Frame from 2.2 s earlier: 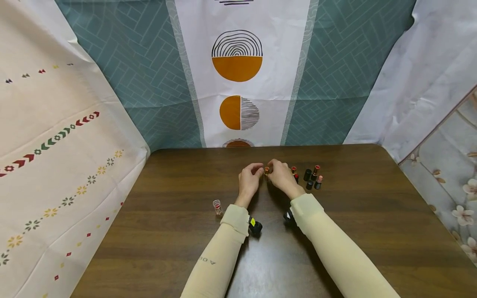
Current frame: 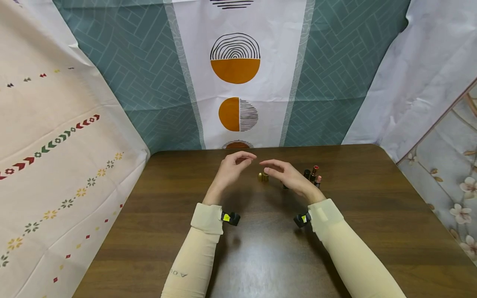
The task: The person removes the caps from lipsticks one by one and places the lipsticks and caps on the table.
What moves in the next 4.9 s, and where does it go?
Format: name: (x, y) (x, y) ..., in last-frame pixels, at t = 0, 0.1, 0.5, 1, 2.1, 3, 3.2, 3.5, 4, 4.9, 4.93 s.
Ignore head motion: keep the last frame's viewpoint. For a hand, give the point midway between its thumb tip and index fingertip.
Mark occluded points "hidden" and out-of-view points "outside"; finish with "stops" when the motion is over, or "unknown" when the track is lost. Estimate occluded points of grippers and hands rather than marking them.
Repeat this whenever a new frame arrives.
rose-gold lipstick tube: (219, 213) (219, 213) (219, 213) (219, 213) (219, 213) (224, 217) (225, 216) (231, 215) (239, 208) (248, 196) (248, 196)
clear lipstick cap: (216, 205) (216, 205) (216, 205) (216, 205) hidden (220, 209) (222, 208) (227, 208) (235, 201) (247, 188) (247, 188)
left hand: (251, 159) (249, 160) (241, 168) (232, 179) (224, 206) (220, 206) (221, 204) (225, 202) (233, 194) (248, 178) (248, 177)
right hand: (261, 167) (260, 168) (256, 174) (255, 181) (244, 194) (239, 200) (237, 201) (237, 202) (237, 202) (246, 192) (246, 192)

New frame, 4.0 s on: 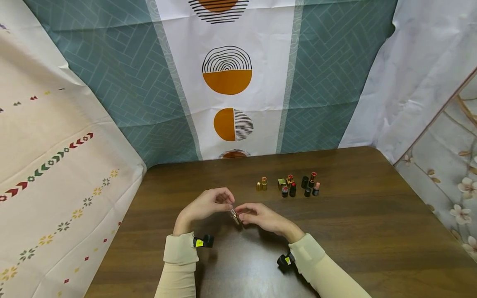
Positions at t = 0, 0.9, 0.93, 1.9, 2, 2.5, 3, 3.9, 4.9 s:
rose-gold lipstick tube: (237, 219) (246, 207) (246, 207) (249, 200) (249, 200) (249, 200) (248, 200) (255, 194) (268, 185)
clear lipstick cap: (233, 213) (244, 199) (245, 199) (249, 193) (248, 193) (247, 192) (246, 193) (242, 188) (255, 196)
left hand: (230, 206) (245, 188) (245, 188) (248, 183) (247, 183) (246, 184) (243, 182) (241, 180) (256, 187)
right hand: (235, 213) (243, 202) (244, 202) (247, 199) (247, 199) (247, 199) (246, 202) (254, 196) (266, 187)

